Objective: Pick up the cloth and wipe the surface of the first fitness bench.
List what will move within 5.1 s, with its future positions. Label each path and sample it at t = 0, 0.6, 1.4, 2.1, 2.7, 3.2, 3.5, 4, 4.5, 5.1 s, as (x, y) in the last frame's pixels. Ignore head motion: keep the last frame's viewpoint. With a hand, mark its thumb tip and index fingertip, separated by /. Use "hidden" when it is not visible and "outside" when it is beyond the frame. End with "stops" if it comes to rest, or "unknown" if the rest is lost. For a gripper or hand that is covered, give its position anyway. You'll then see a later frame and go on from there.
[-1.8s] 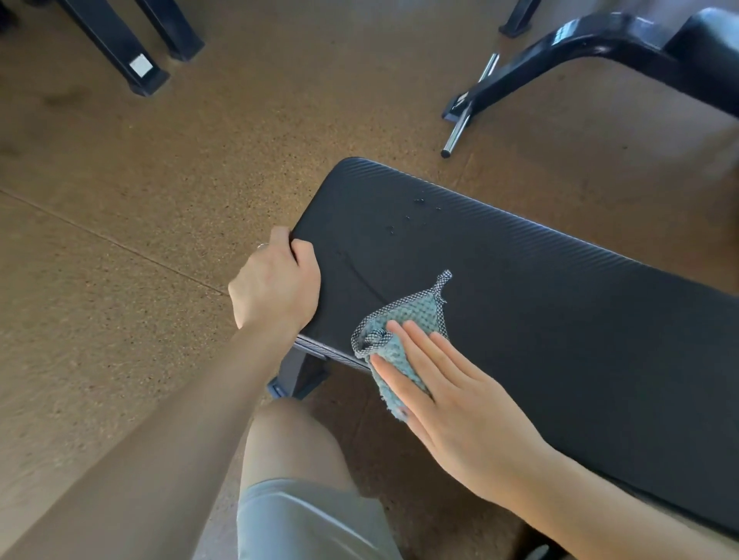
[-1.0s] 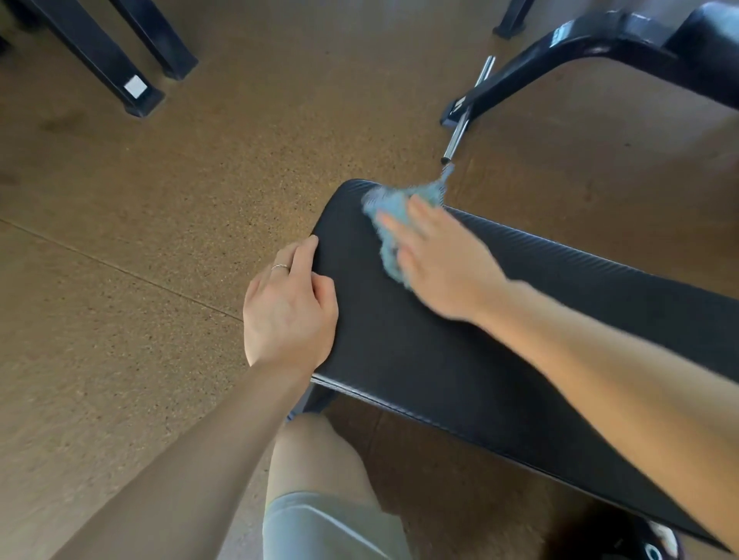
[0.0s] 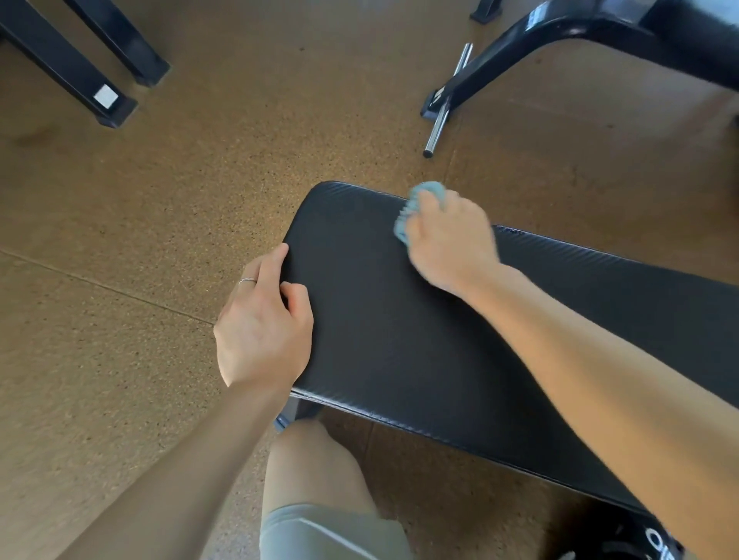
blue-green mesh cleaning cloth: (420, 208) (484, 224) (353, 255) (318, 356) (265, 260) (277, 366) (240, 341) (323, 301) (354, 306) (405, 340)
left hand: (280, 283)/(278, 246) (278, 283)/(277, 246) (281, 281)/(280, 244) (193, 307)/(248, 301) (191, 334)/(246, 319) (182, 332)/(253, 330) (170, 313)/(239, 316) (233, 311)/(237, 302) (234, 316)/(244, 312) (231, 317)/(246, 315)
right hand: (416, 219)/(427, 208) (481, 229)/(488, 228) (332, 303)/(331, 254) (353, 417)/(308, 378) (263, 275)/(264, 249) (329, 408)/(277, 378) (268, 386)/(224, 352) (315, 338)/(309, 293) (350, 342)/(342, 299) (395, 386)/(390, 332)

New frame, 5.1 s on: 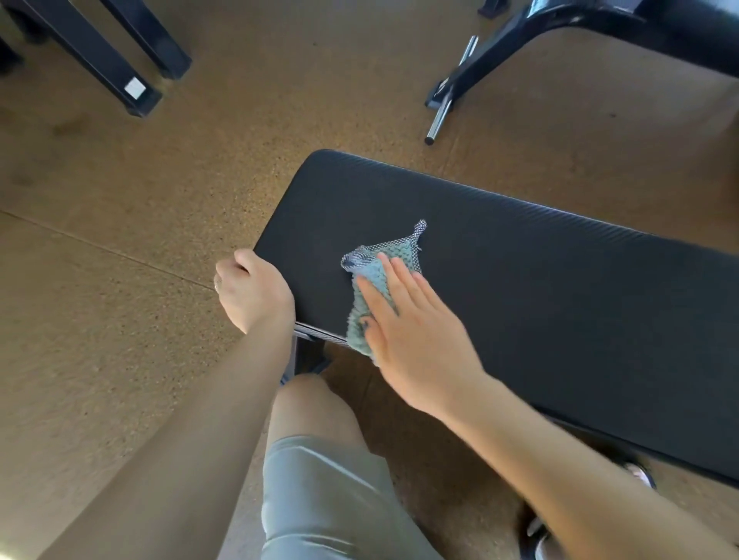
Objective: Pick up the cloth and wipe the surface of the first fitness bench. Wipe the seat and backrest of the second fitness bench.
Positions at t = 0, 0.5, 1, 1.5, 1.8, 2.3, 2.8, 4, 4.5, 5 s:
blue-green mesh cleaning cloth: (381, 277) (298, 275) (256, 281) (302, 281) (394, 225) outside hidden outside outside outside
left hand: (235, 257)/(249, 262) (226, 235)/(265, 257) (202, 255)/(249, 267) (229, 234)/(249, 247) (290, 242)/(261, 225) unknown
right hand: (370, 312)/(370, 274) (304, 328)/(285, 288) (283, 329)/(260, 309) (304, 318)/(279, 286) (389, 260)/(382, 231) outside unknown

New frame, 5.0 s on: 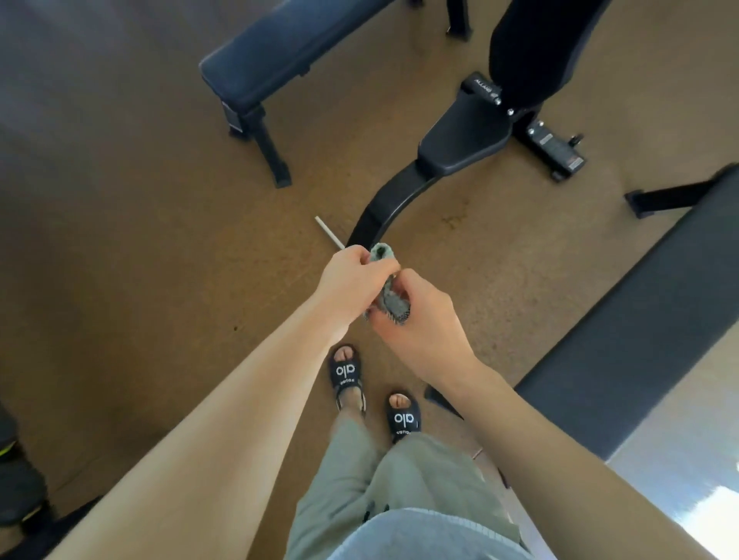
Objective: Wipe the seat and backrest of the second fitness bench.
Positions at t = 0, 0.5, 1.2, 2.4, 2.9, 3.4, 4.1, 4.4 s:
blue-green mesh cleaning cloth: (388, 286) (425, 155) (513, 65) (464, 127) (470, 107) (471, 105) (461, 120) (469, 107)
left hand: (395, 258)/(385, 267) (432, 148)/(423, 138) (510, 46)/(500, 37) (468, 135)/(463, 126) (475, 112)/(472, 97) (475, 111)/(472, 95) (466, 129)/(462, 115) (471, 103)/(466, 92)
right hand: (372, 307)/(380, 295) (426, 168)/(428, 151) (559, 80)/(557, 77) (492, 108)/(491, 104) stops

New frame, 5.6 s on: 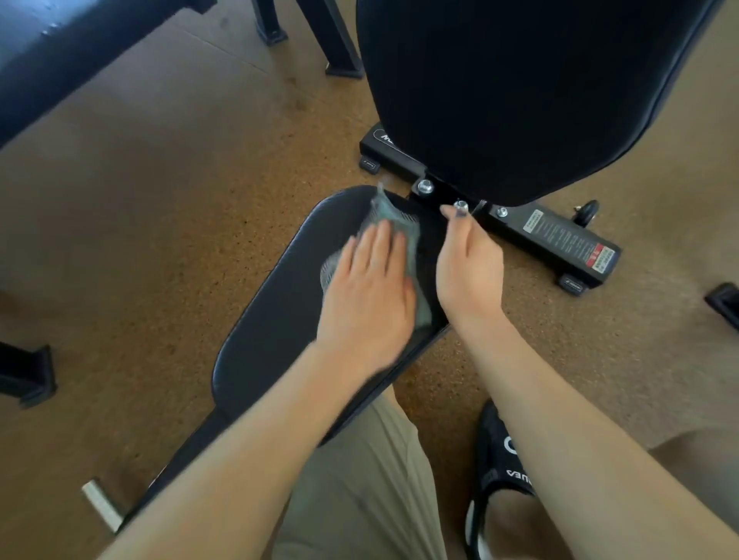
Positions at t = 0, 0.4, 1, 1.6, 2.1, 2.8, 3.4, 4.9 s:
blue-green mesh cleaning cloth: (387, 248) (429, 240) (448, 267) (412, 307) (393, 317) (310, 352) (272, 304) (429, 268)
left hand: (404, 272)/(391, 232) (443, 247)/(438, 205) (459, 309)/(460, 264) (415, 363)/(416, 312) (396, 378)/(394, 326) (325, 389)/(315, 337) (252, 294)/(259, 290) (470, 297)/(488, 241)
right hand: (467, 212)/(443, 203) (492, 234)/(455, 227) (497, 233)/(461, 236) (482, 228)/(454, 225) (475, 224)/(447, 235) (368, 281)/(370, 245) (367, 282)/(369, 247) (559, 227)/(559, 210)

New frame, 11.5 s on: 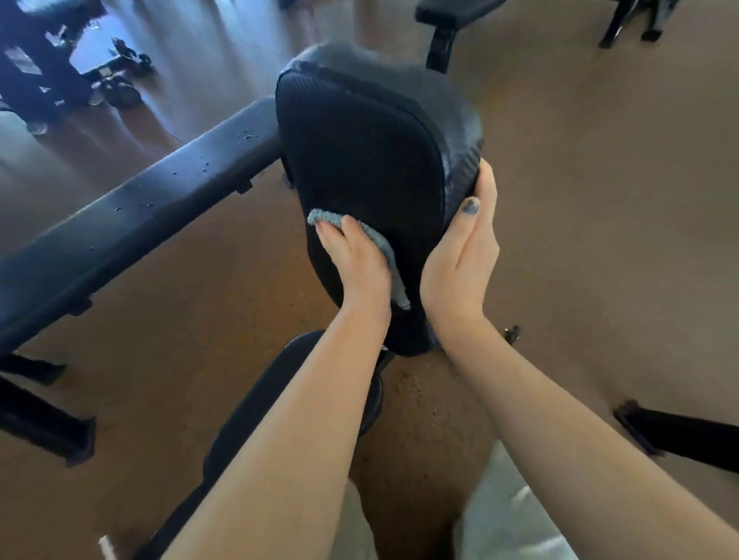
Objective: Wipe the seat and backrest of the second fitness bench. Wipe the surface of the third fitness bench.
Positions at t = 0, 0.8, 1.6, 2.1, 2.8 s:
blue-green mesh cleaning cloth: (372, 245) (726, 95) outside outside outside
left hand: (341, 220)/(314, 218) (656, 10)/(657, 81) outside outside outside
right hand: (477, 197)/(481, 150) outside outside outside outside

